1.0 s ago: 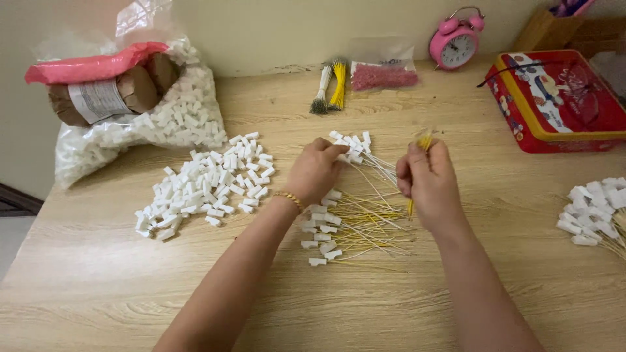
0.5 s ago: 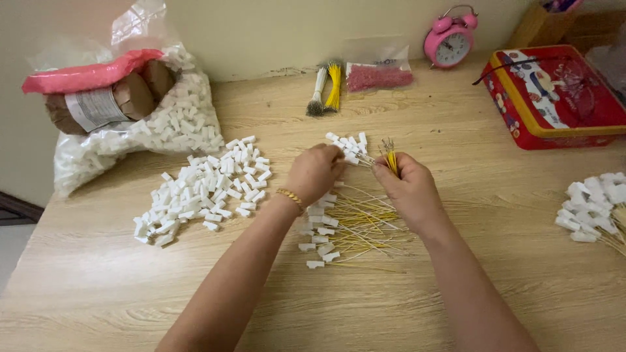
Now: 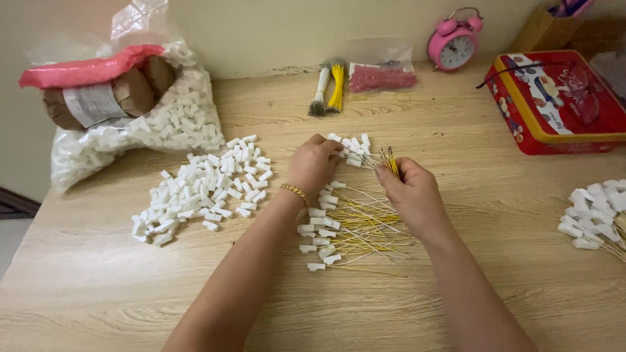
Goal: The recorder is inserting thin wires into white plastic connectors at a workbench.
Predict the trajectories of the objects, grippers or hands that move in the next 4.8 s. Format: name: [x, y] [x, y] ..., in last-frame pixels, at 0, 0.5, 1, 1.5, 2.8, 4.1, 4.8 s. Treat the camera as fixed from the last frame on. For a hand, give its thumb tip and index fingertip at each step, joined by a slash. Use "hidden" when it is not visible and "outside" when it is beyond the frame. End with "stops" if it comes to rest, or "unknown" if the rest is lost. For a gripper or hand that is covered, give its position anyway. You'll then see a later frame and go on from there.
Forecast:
bunch of yellow wires: [393, 168] [367, 183] [366, 186] [368, 190] [365, 193] [403, 164] [363, 183]
white plastic connector with white wire: [338, 154] [329, 181] [330, 188] [339, 189] [340, 192] [340, 184] hidden
white plastic connector with white wire: hidden hidden hidden hidden hidden [340, 153] [338, 185]
left hand: [335, 157]/[338, 149] [329, 185]/[333, 175] [329, 189]/[332, 185] [334, 189]/[337, 188] [330, 183]/[336, 182] [341, 163]/[342, 150] [337, 184]/[340, 181]
right hand: [378, 173]/[379, 175] [355, 190]/[356, 190] [355, 191]/[352, 190] [351, 196]/[349, 190] [351, 198]/[352, 196] [387, 170]/[383, 171] [354, 191]/[356, 201]

